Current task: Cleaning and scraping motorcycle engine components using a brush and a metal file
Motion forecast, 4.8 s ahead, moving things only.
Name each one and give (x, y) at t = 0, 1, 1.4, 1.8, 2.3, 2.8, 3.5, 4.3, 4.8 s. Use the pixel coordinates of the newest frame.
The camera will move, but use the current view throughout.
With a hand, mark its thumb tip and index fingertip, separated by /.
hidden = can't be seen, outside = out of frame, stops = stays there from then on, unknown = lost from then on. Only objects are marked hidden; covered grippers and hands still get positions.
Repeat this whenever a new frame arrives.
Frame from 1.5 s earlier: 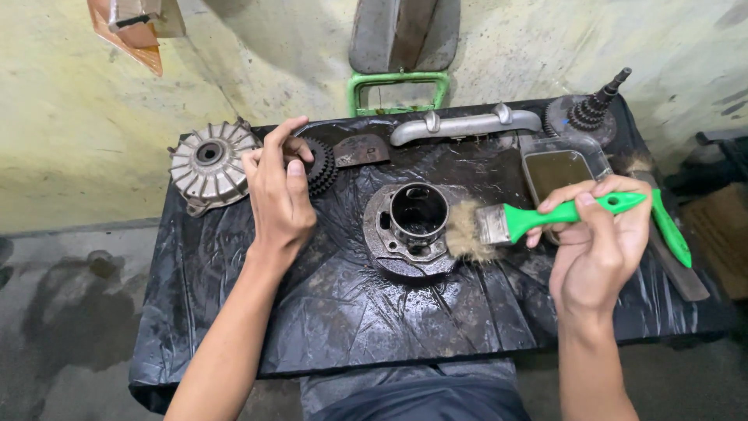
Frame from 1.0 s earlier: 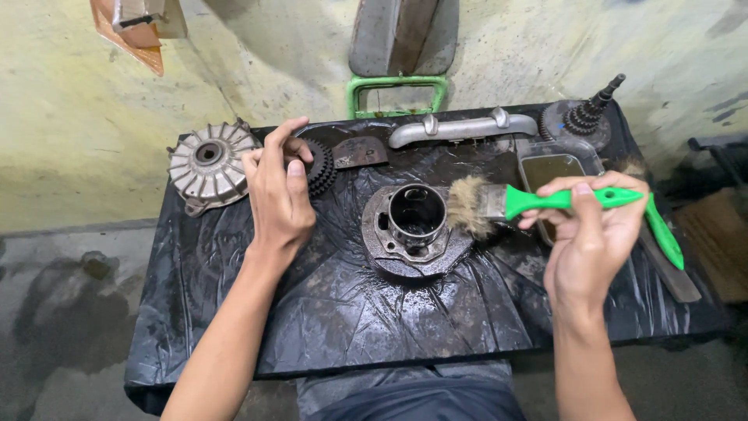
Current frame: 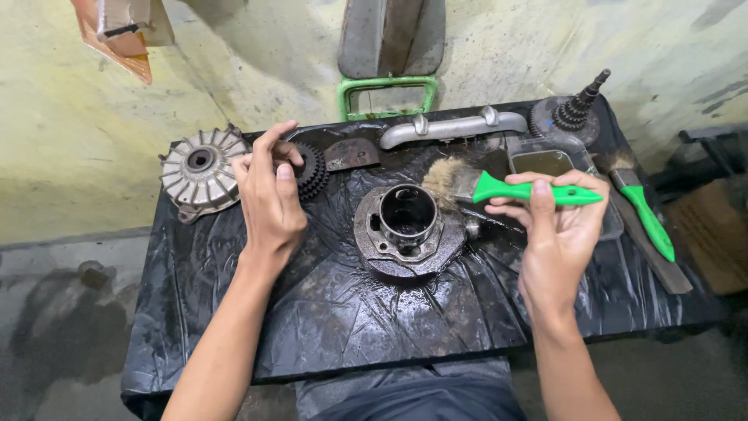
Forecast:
green-handled paintbrush with frayed bristles: (505, 191) (534, 260) (483, 172) (414, 147) (388, 240) (418, 256) (471, 264) (431, 263) (490, 248)
right hand: (544, 183)/(560, 186) (571, 262)/(592, 278) (511, 157)/(526, 159) (426, 121)/(432, 116) (394, 227)/(398, 227) (425, 245)/(426, 249) (480, 241)/(485, 238) (463, 273)/(455, 272) (528, 248)/(525, 252)

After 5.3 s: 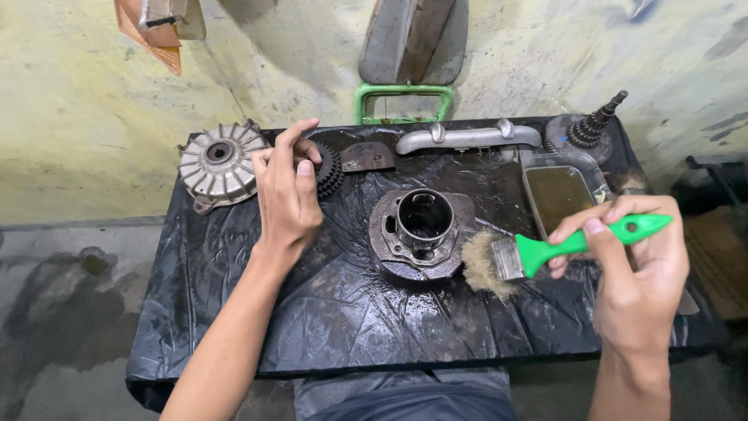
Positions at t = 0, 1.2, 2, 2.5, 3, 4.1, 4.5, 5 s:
green-handled paintbrush with frayed bristles: (549, 250) (558, 230) (450, 290) (424, 334) (415, 335) (423, 340) (373, 286) (499, 327)
right hand: (592, 220)/(614, 218) (596, 207)/(618, 203) (472, 297)/(496, 285) (426, 362)/(452, 365) (419, 372)/(429, 373) (432, 366)/(440, 385) (385, 328)/(370, 328) (508, 360)/(519, 372)

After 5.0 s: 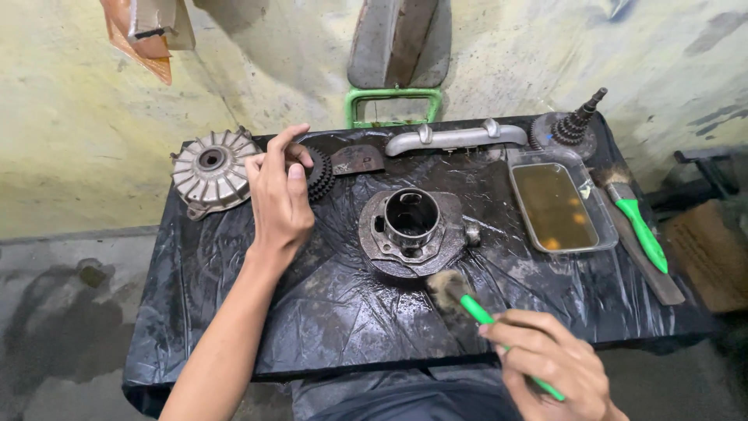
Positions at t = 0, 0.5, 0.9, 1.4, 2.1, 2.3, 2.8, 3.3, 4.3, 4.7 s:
green-handled paintbrush with frayed bristles: (486, 320) (509, 301) (537, 286) (553, 263) (537, 256) (548, 257) (509, 174) (391, 161) (533, 200) (477, 164)
right hand: (495, 353)/(506, 364) (542, 314)/(556, 322) (570, 296)/(588, 302) (587, 271)/(607, 275) (566, 240)/(580, 242) (588, 239)/(605, 243) (537, 169)/(556, 160) (395, 134)/(402, 132) (560, 183)/(570, 183) (495, 141)/(510, 136)

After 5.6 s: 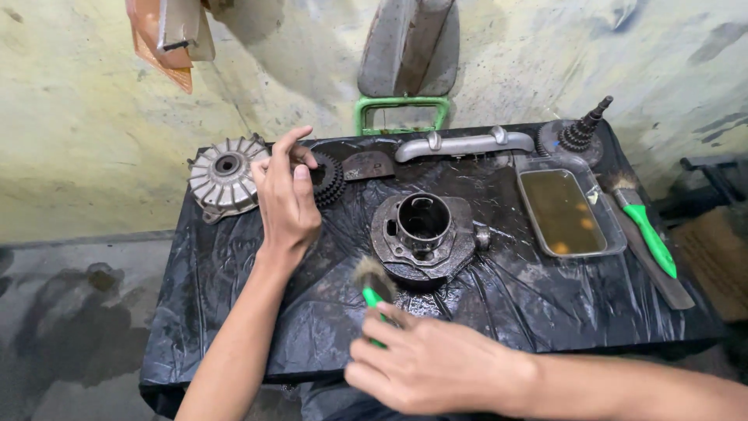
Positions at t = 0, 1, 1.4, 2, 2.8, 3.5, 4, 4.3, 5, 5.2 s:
green-handled paintbrush with frayed bristles: (374, 303) (371, 295) (451, 325) (466, 321) (381, 307) (543, 287) (536, 258) (532, 233) (525, 223) (531, 238)
right hand: (361, 366)/(372, 368) (366, 358)/(381, 362) (458, 396)/(481, 401) (469, 375)/(481, 390) (382, 367)/(399, 375) (570, 299)/(599, 314) (563, 258)/(590, 250) (550, 227)/(578, 218) (544, 220)/(575, 208) (552, 234)/(585, 226)

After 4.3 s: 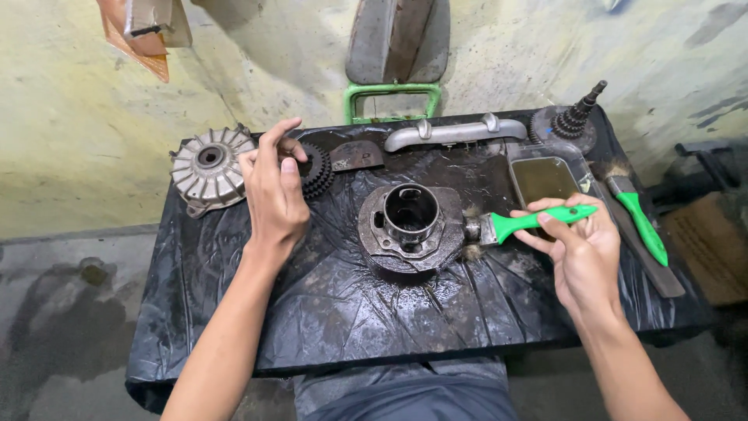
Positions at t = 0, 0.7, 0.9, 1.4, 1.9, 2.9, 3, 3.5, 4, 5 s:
green-handled paintbrush with frayed bristles: (521, 223) (514, 213) (521, 228) (533, 252) (560, 226) (536, 200) (538, 204) (549, 208) (555, 218) (542, 218)
right hand: (540, 217)/(568, 207) (533, 209)/(565, 197) (542, 224)/(574, 215) (561, 245)/(589, 236) (595, 223)/(624, 213) (561, 192)/(579, 174) (563, 197)/(585, 180) (579, 205)/(605, 189) (590, 215)/(614, 201) (572, 220)/(603, 216)

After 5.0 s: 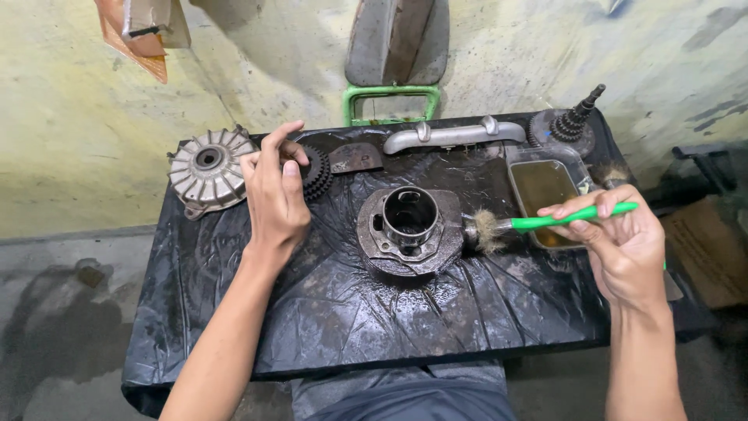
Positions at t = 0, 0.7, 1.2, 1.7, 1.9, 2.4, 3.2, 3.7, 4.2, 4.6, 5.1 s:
green-handled paintbrush with frayed bristles: (542, 221) (532, 205) (524, 198) (554, 211) (548, 216) (542, 227) (536, 220) (535, 221) (535, 222) (543, 214) (534, 200)
right hand: (573, 223)/(604, 219) (558, 187)/(565, 175) (545, 170)/(551, 181) (578, 184)/(605, 185) (571, 191)/(601, 196) (565, 218)/(593, 213) (550, 202)/(577, 206) (551, 200)/(588, 182) (558, 223)/(576, 191) (562, 206)/(596, 207) (558, 183)/(586, 182)

